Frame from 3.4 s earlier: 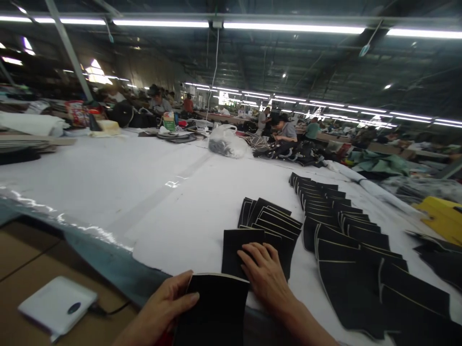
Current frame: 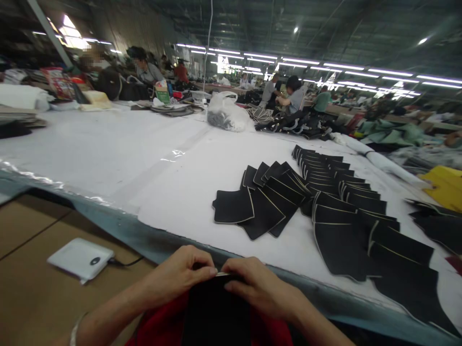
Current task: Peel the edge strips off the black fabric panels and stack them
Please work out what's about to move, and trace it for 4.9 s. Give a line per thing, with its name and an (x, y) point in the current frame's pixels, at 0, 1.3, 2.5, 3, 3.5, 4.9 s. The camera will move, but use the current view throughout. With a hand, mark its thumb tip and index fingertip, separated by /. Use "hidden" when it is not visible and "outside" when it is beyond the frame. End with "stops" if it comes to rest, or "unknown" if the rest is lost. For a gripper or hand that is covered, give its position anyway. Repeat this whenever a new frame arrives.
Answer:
black fabric panel: (218, 311) (205, 338) outside outside outside outside
left hand: (215, 269)/(208, 283) (197, 295)/(200, 302) (196, 292)/(194, 301) (207, 302)/(201, 309) (202, 304)/(205, 311) (207, 312)/(214, 324)
right hand: (228, 287)/(222, 287) (204, 306)/(210, 300) (203, 332)/(209, 326) (204, 326)/(206, 338) (212, 312)/(210, 313) (218, 318)/(219, 314)

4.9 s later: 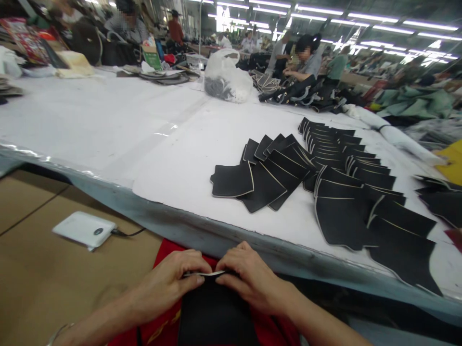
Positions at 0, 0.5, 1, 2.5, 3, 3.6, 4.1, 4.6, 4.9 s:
black fabric panel: (214, 310) (218, 312) (215, 311) (123, 130) (135, 157) stops
black fabric panel: (232, 180) (232, 180) (232, 180) (232, 180) (225, 245) (229, 279) (224, 287) (225, 291) (222, 299)
left hand: (205, 276)/(212, 285) (216, 274)/(211, 289) (223, 276)/(221, 291) (128, 149)/(132, 156) (226, 214)/(219, 224) (223, 253)/(223, 261) (226, 251)/(220, 258) (225, 253)/(221, 259) (220, 263)/(216, 268)
right hand: (216, 280)/(216, 278) (218, 282)/(221, 283) (227, 283)/(229, 283) (243, 184)/(250, 182) (244, 232)/(232, 225) (243, 259)/(240, 253) (226, 266)/(230, 257) (226, 263)/(229, 259) (220, 277)/(228, 268)

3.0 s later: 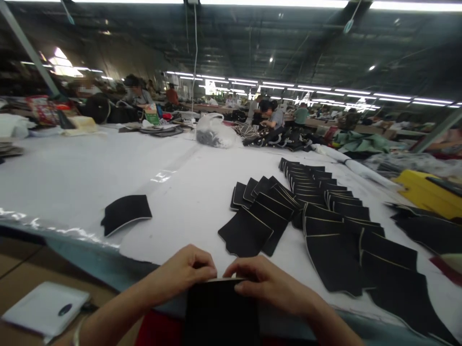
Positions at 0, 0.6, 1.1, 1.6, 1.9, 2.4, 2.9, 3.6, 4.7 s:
black fabric panel: (220, 312) outside outside outside outside outside outside outside outside
left hand: (219, 271)/(213, 284) (218, 323)/(220, 335) (222, 320)/(216, 330) (221, 323)/(216, 332) (216, 339)/outside (204, 312)/(204, 320) (209, 337)/(208, 342) (216, 330)/(222, 338) (218, 333)/outside
right hand: (239, 291)/(226, 284) (241, 328)/(238, 320) (224, 342)/(227, 328) (223, 338)/(227, 331) outside/(226, 344) outside (229, 332)/(228, 335) (227, 318)/(228, 324) (232, 332)/outside

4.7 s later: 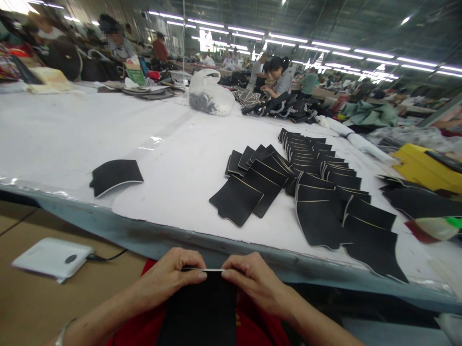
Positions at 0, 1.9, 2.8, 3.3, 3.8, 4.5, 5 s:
black fabric panel: (202, 308) (97, 171) stops
black fabric panel: (236, 200) (214, 241) (199, 286) (198, 286) (196, 287) (205, 314) (210, 319)
left hand: (209, 274)/(202, 284) (177, 196)/(179, 196) (207, 267)/(200, 270) (198, 267)/(197, 270) (202, 263)/(193, 283) (198, 279)/(198, 293) (204, 276)/(202, 289)
right hand: (222, 273)/(222, 284) (234, 219)/(229, 216) (206, 279)/(212, 271) unknown

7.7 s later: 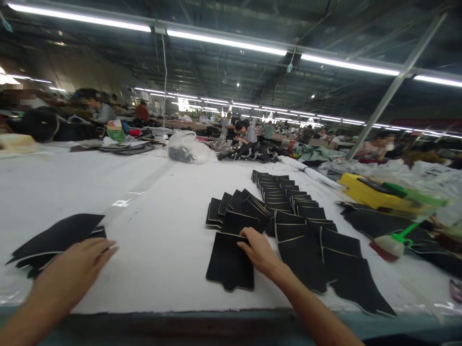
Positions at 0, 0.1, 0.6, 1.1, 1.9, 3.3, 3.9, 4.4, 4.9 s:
black fabric panel: (231, 260) (220, 281) outside outside outside outside outside outside outside
right hand: (240, 245)/(240, 241) (233, 253)/(231, 254) (211, 345)/outside outside outside outside outside outside outside

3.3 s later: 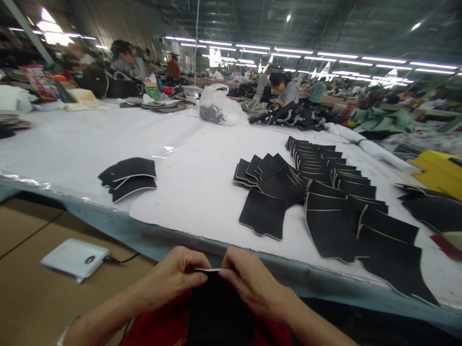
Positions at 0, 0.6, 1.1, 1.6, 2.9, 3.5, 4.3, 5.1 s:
black fabric panel: (219, 308) (219, 313) (218, 316) (222, 314) (119, 166) (124, 172) stops
black fabric panel: (263, 213) (263, 213) (263, 213) (263, 213) (244, 224) (221, 300) (217, 315) (217, 314)
left hand: (208, 278)/(210, 284) (214, 276)/(218, 286) (218, 278)/(217, 290) (222, 277)/(218, 289) (179, 184)/(180, 184) (216, 266)/(216, 277) (214, 273)/(214, 281) (207, 281)/(208, 287)
right hand: (223, 270)/(227, 276) (222, 277)/(223, 267) (224, 282)/(224, 284) (239, 277)/(238, 285) (264, 209)/(261, 210) (237, 264)/(232, 270) (220, 284)/(223, 281) (229, 280)/(224, 285)

